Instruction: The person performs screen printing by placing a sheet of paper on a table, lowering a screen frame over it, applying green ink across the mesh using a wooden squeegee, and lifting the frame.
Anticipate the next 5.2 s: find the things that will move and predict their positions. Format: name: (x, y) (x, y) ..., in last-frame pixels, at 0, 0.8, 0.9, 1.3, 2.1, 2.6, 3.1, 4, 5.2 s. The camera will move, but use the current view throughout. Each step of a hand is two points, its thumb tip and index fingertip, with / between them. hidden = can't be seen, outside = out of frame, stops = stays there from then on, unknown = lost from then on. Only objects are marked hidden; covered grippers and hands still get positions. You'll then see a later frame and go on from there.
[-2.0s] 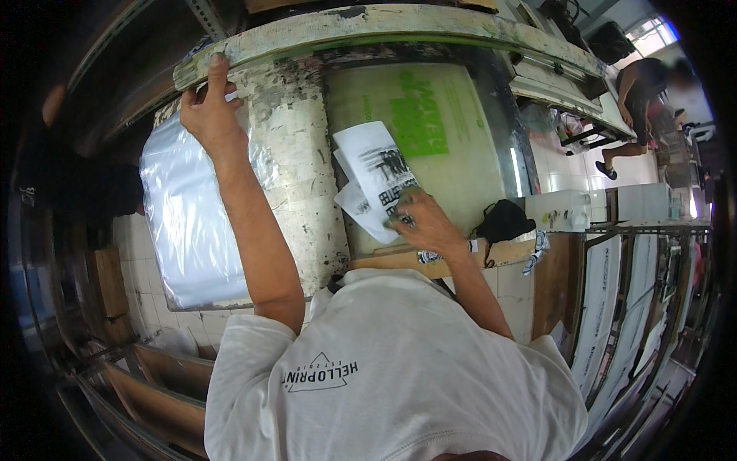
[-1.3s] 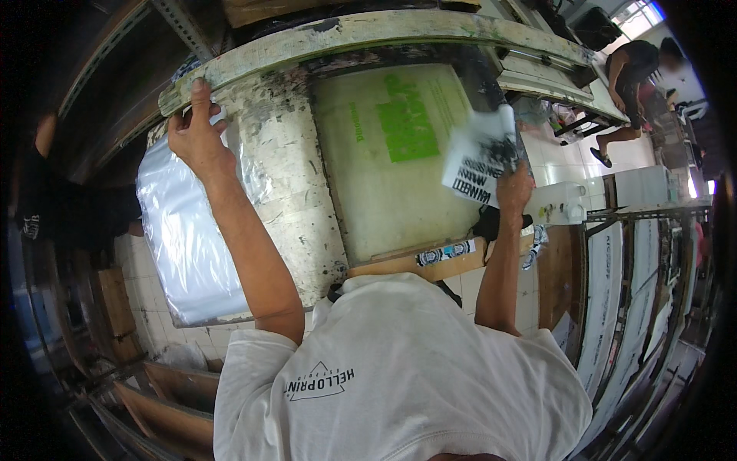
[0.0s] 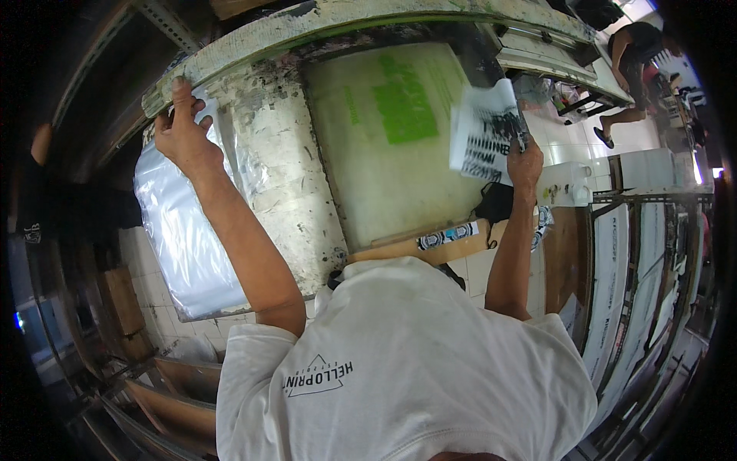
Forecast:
white paper sheets with black print: (485, 133) (491, 141) (491, 128) (487, 135) (399, 130) (371, 181) (411, 162) (399, 290) hidden
wooden screen printing frame: (351, 16) (352, 25) (345, 23) (349, 21) (351, 17) (351, 14) (356, 17) (322, 41) (381, 34)
left hand: (181, 81)/(182, 92) (178, 83)/(181, 96) (178, 83)/(180, 96) (176, 84)/(179, 97) (174, 87)/(178, 100) (177, 84)/(181, 95) (179, 84)/(180, 95) (183, 104)/(185, 113) (205, 112)/(181, 127)
right hand: (515, 140)/(522, 134) (519, 145)/(523, 139) (524, 144)/(525, 138) (520, 148)/(524, 141) (465, 148)/(464, 140) (484, 141)/(477, 135) (486, 144)/(480, 146) (426, 272)/(415, 266) (480, 35)/(505, 4)

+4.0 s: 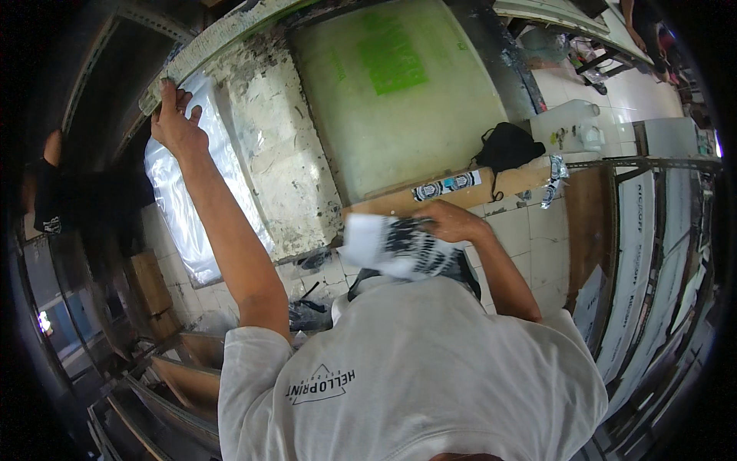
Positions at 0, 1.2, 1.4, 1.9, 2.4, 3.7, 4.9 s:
wooden screen printing frame: (288, 5) outside outside outside outside outside outside
left hand: (166, 83)/(171, 90) (186, 86)/(171, 103) (321, 64)/(290, 55) (407, 107)/(389, 87) (436, 74)/(411, 50) (398, 117)/(392, 106) (396, 113)/(387, 103)
right hand: (426, 227)/(415, 220) outside outside outside outside outside outside

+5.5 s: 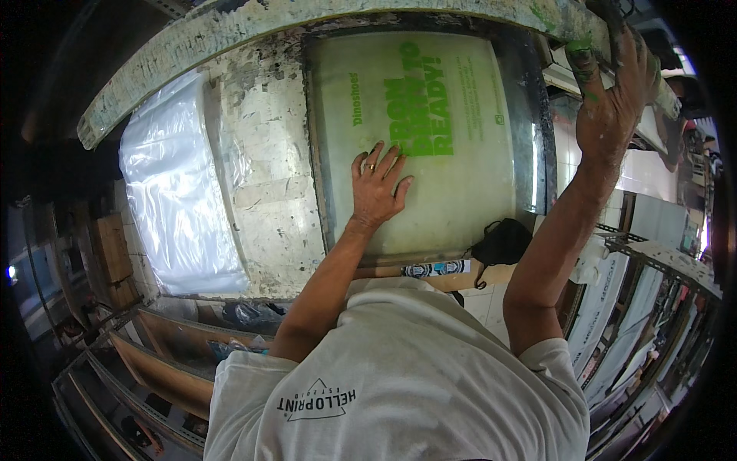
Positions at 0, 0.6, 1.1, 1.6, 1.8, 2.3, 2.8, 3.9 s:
wooden screen printing frame: (340, 8) (345, 5) (338, 9) (355, 0) outside outside outside outside
left hand: (409, 177)/(401, 164) (408, 178)/(403, 163) (407, 176)/(401, 164) (396, 119)/(374, 91) (405, 118)/(387, 91) (426, 83)/(404, 54) (408, 78)/(386, 52) (207, 245)/(205, 244)
right hand: (576, 48)/(606, 17) (567, 43)/(613, 23) (563, 37)/(610, 11) (564, 39)/(613, 21) (558, 39)/(611, 16) (550, 40)/(605, 12) (552, 37)/(607, 16) (612, 59)/(598, 24)

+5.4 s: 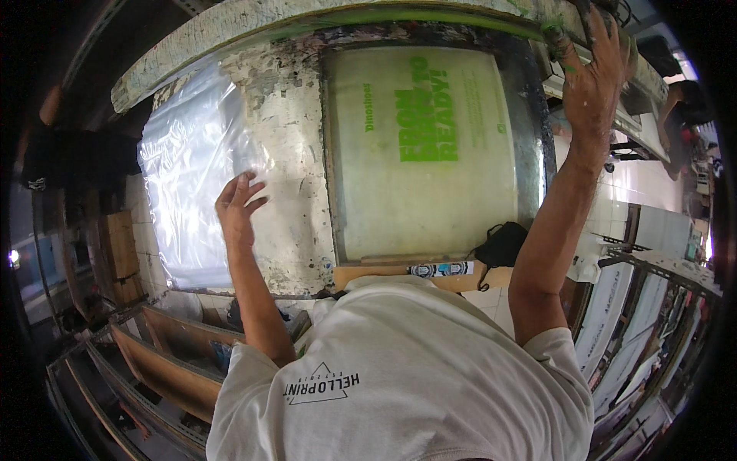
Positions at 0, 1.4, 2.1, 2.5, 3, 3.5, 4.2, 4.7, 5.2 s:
wooden screen printing frame: (363, 12) (359, 13) (346, 17) (328, 25) (331, 17) (337, 12) (329, 17) (311, 27) (327, 15)
clear plastic bag: (210, 173) (408, 141) (427, 123) (416, 124) (423, 122) stops
left hand: (247, 180)/(250, 177) (397, 174)/(377, 136) (410, 152)/(388, 113) (359, 183)/(334, 153) (361, 183)/(339, 150) (363, 181)/(342, 149) (420, 217)/(417, 185) unknown
right hand: (553, 30)/(580, 4) (555, 25)/outside (546, 8)/outside (553, 8)/outside (554, 10)/outside (547, 6)/outside (552, 7)/outside stops

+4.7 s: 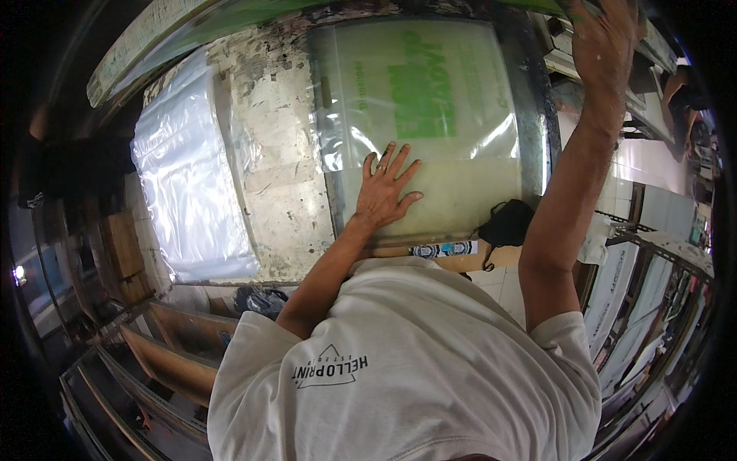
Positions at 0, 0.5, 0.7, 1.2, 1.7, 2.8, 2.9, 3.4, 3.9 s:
wooden screen printing frame: (294, 6) outside outside outside (292, 8) (300, 1) (300, 0) outside outside

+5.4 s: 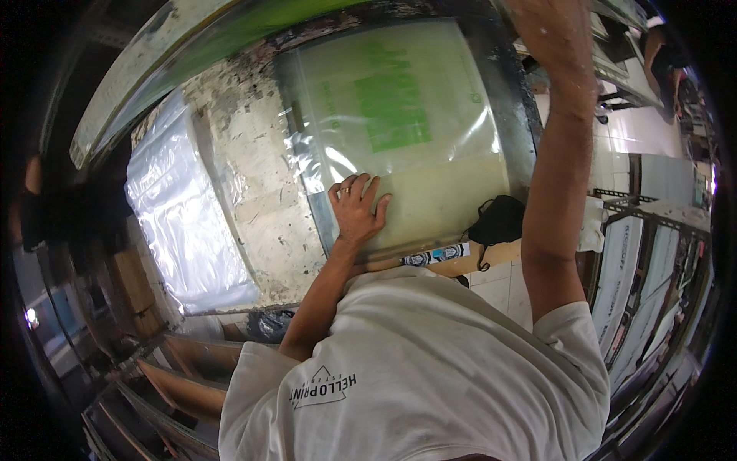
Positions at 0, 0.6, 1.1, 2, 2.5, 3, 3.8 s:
wooden screen printing frame: (265, 18) (266, 34) (261, 35) outside outside outside outside
left hand: (386, 196)/(376, 180) (390, 196)/(379, 180) (390, 197)/(379, 180) (382, 194)/(374, 180) (324, 160)/(303, 145) (299, 152)/(283, 131) (302, 151)/(289, 130)

